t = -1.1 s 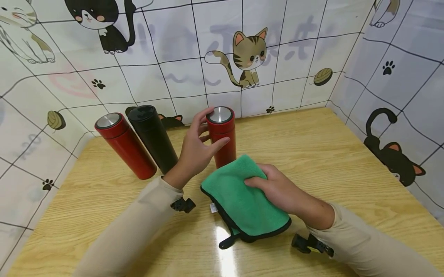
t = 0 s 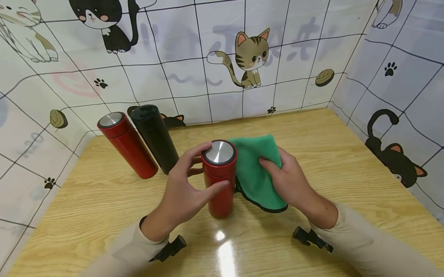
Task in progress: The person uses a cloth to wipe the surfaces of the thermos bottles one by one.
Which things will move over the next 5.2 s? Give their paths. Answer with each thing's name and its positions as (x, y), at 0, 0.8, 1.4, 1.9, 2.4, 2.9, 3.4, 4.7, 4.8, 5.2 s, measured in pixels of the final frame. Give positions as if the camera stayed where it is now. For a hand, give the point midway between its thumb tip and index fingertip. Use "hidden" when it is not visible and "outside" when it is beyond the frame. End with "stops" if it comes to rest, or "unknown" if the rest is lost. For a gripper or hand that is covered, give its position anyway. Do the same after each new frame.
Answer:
green cloth with black trim: (257, 171) (251, 181) (252, 183) (254, 178) (253, 182) (252, 184) stops
left hand: (221, 163) (222, 170) (222, 171) (222, 171) (222, 171) (222, 171) (222, 171) (226, 175) stops
right hand: (260, 153) (245, 172) (246, 169) (249, 165) (247, 168) (247, 170) stops

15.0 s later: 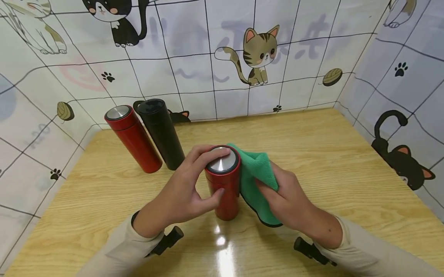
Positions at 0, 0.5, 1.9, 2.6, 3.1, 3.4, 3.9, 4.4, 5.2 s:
red thermos with silver lid: (225, 183) (225, 185) (223, 184) (224, 183) (224, 183) (218, 177) (215, 174) (210, 177) (213, 178)
green cloth with black trim: (257, 183) (257, 185) (256, 186) (257, 185) (258, 186) (256, 185) (259, 176) (254, 170) (246, 176)
right hand: (254, 169) (252, 171) (251, 172) (252, 171) (252, 170) (256, 168) (263, 161) (252, 169) (252, 175)

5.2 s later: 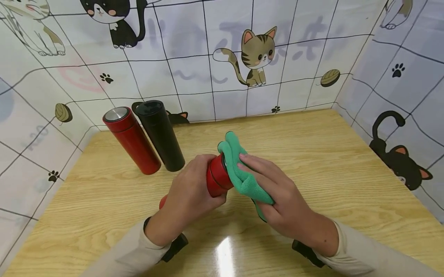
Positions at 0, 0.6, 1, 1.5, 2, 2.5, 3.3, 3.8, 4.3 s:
red thermos with silver lid: (211, 178) (213, 177) (214, 187) (203, 190) (190, 184) (187, 187) (72, 155) (91, 153) (101, 147)
green cloth with black trim: (244, 176) (250, 176) (248, 189) (246, 192) (245, 208) (242, 208) (241, 202) (244, 207) (243, 209)
left hand: (222, 175) (222, 173) (225, 178) (212, 176) (199, 174) (199, 178) (59, 139) (81, 136) (96, 129)
right hand: (250, 175) (253, 171) (242, 184) (243, 176) (241, 184) (240, 185) (244, 177) (251, 179) (253, 187)

